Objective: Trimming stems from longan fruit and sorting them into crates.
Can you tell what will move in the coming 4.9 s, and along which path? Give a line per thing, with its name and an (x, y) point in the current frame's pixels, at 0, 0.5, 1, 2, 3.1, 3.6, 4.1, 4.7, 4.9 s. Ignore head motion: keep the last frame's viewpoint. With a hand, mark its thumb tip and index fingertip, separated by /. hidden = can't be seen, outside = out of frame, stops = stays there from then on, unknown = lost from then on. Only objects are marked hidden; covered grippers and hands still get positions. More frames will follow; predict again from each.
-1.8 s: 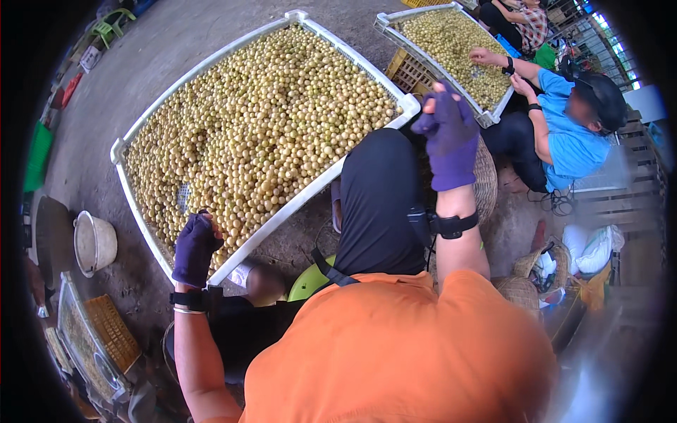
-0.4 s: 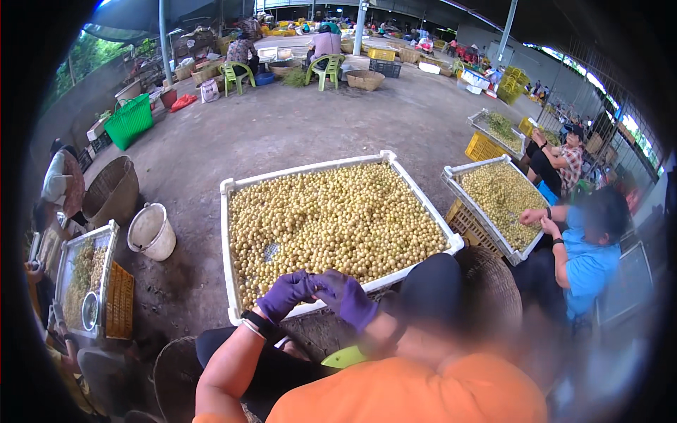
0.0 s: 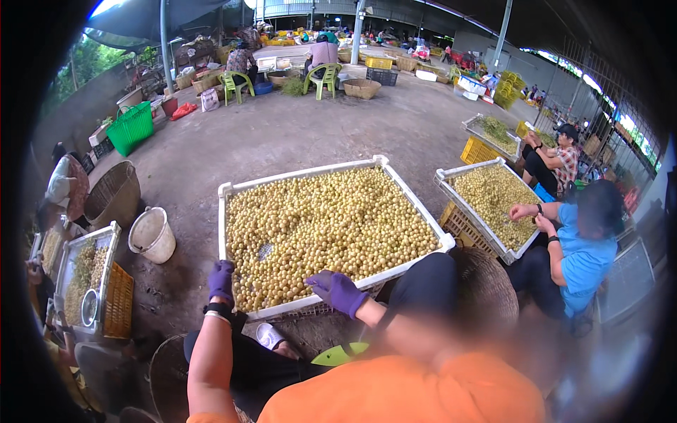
white plastic tray of longan fruit: (326, 231) (326, 232) (319, 237) (320, 243) stops
left hand: (229, 262)/(230, 263) (233, 294)/(229, 295) (244, 325)/(244, 325) (283, 269)/(291, 276) (221, 223)/(228, 227) (226, 224)/(233, 228) (245, 233)/(252, 235) (261, 247)/(263, 248) (269, 256)/(270, 258)
right hand: (314, 287)/(310, 279) (326, 274)/(325, 267) (343, 264)/(343, 255) (327, 263)/(324, 257) (309, 298)/(295, 292) (295, 264)/(301, 262) (305, 271)/(308, 272) (301, 269)/(302, 270) (286, 261)/(287, 262)

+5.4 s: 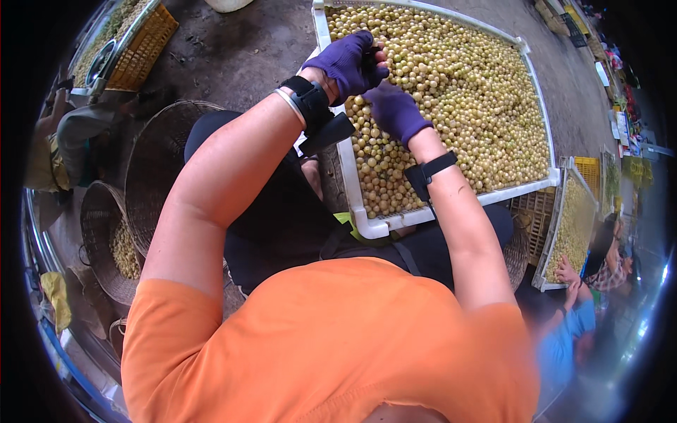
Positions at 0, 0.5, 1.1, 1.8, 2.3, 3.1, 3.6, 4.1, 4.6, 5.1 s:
small handful of longan stems and scraps: (374, 57) (363, 38) (361, 41) (366, 39) (366, 39) (368, 40) (369, 38) (366, 38) (364, 39) (352, 33)
left hand: (368, 35)/(379, 45) (353, 16)/(367, 24) (355, 20)/(365, 29) (361, 20)/(368, 28) (363, 19)/(366, 26) (364, 20)/(371, 27) (366, 18)/(369, 24) (360, 18)/(366, 26) (362, 21)/(366, 27) (350, 14)/(356, 21)
right hand: (378, 97)/(369, 91) (365, 125)/(354, 108) (380, 113)/(373, 102) (383, 112)/(383, 94) (374, 115)/(362, 104) (374, 118)/(362, 107) (391, 111)/(390, 89) (357, 166)/(346, 150) (408, 115)/(397, 111) (368, 108)/(358, 89)

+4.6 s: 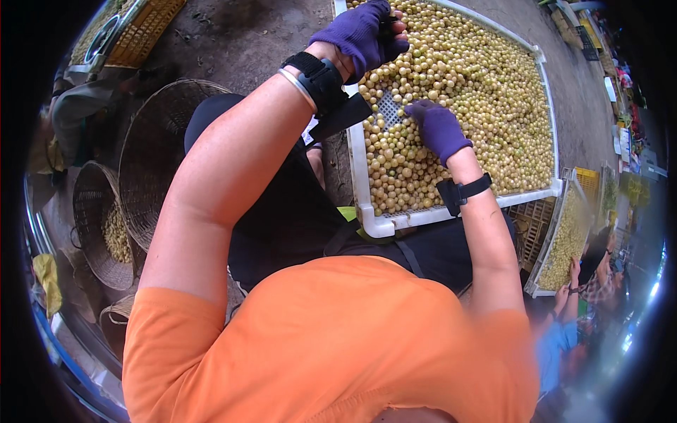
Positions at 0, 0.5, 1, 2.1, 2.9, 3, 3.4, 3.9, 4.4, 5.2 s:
small handful of longan stems and scraps: (388, 29) (376, 20) (379, 20) (385, 24) (388, 26) (388, 28) (389, 27) (378, 35) (406, 55) (391, 73)
left hand: (388, 10)/(392, 17) (376, 1)/(382, 9) outside/(384, 10) (383, 5)/(388, 13) (382, 3)/(393, 16) (383, 5)/(394, 17) (383, 5)/(395, 17) (375, 15)/(383, 26) (412, 33)/(417, 45) (393, 50)/(402, 61)
right hand: (422, 111)/(411, 106) (381, 100)/(373, 79) (390, 67)/(385, 62) (402, 75)/(399, 66) (414, 73)/(408, 63) (410, 75)/(403, 64) (394, 77)/(386, 72) (415, 117)/(403, 99) (414, 136)/(406, 124) (395, 121)/(387, 116)

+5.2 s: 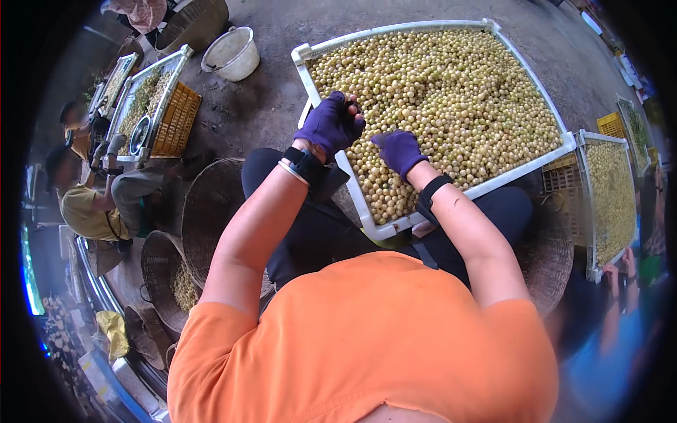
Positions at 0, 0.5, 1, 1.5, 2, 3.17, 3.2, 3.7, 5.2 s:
small handful of longan stems and scraps: (348, 110) (347, 114) (362, 88) (380, 110) (379, 102) (376, 115) (376, 115) hidden (358, 99)
left hand: (341, 92)/(351, 97) (344, 96)/(350, 100) (358, 72)/(366, 77) (383, 101)/(389, 105) (374, 90)/(383, 95) (372, 115)/(378, 109) (371, 119)/(378, 111) (380, 117)/(388, 112) (348, 84)/(357, 89)
right hand: (382, 145)/(376, 144) (391, 135)/(385, 127) (367, 165)/(369, 160) (400, 92)/(399, 91) (414, 126)/(405, 125) (397, 115)/(396, 114) (397, 115)/(396, 115) (377, 108)/(372, 102) (384, 99)/(387, 88)

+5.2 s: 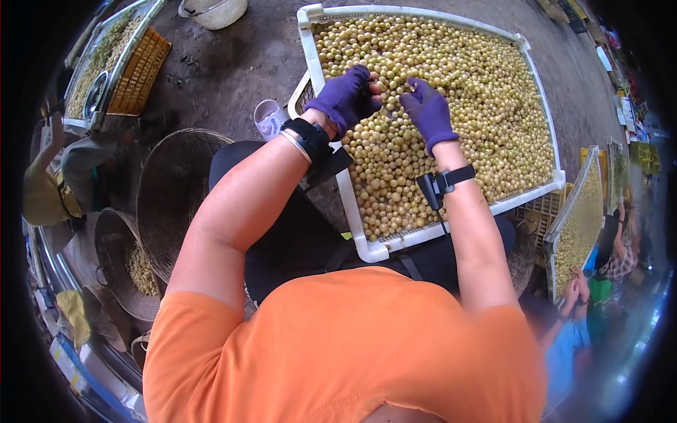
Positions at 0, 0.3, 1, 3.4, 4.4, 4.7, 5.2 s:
small handful of longan stems and scraps: (369, 89) (374, 92) (367, 81) hidden (414, 132) (465, 169) (527, 225)
left hand: (364, 69)/(371, 76) (369, 73)/(377, 79) (361, 62)/(370, 70) (401, 134)/(422, 129) (420, 131)/(419, 130) (435, 158)/(434, 154) (389, 99)/(394, 109)
right hand: (399, 96)/(405, 83) (394, 74)/(394, 65) (383, 116)/(376, 109) (414, 135)/(415, 118) (433, 131)/(413, 126) (403, 131)/(396, 124) (546, 217)/(537, 213)

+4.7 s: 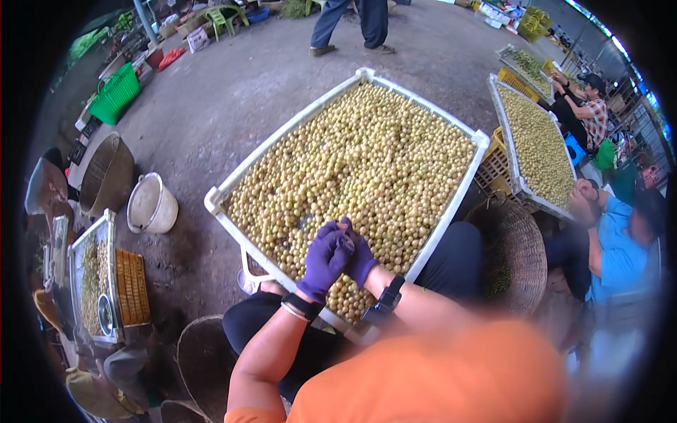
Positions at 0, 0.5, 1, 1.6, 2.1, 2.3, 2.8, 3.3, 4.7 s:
small handful of longan stems and scraps: (382, 227) (469, 214) hidden hidden hidden hidden hidden hidden hidden
left hand: (348, 244)/(348, 241) (299, 224)/(308, 228) (319, 239)/(319, 239) (322, 236)/(319, 238) (227, 210)/(234, 207) (204, 216)/(212, 210) (196, 212)/(203, 206) (203, 211)/(211, 205) (213, 202)/(220, 199)
right hand: (330, 234)/(322, 233) (477, 192)/(468, 197) (512, 256)/(514, 252) (480, 205)/(486, 192) (329, 230)/(318, 215) (298, 218)/(286, 204) (322, 242)/(307, 236) (312, 257)/(300, 249) (297, 228)/(295, 225)

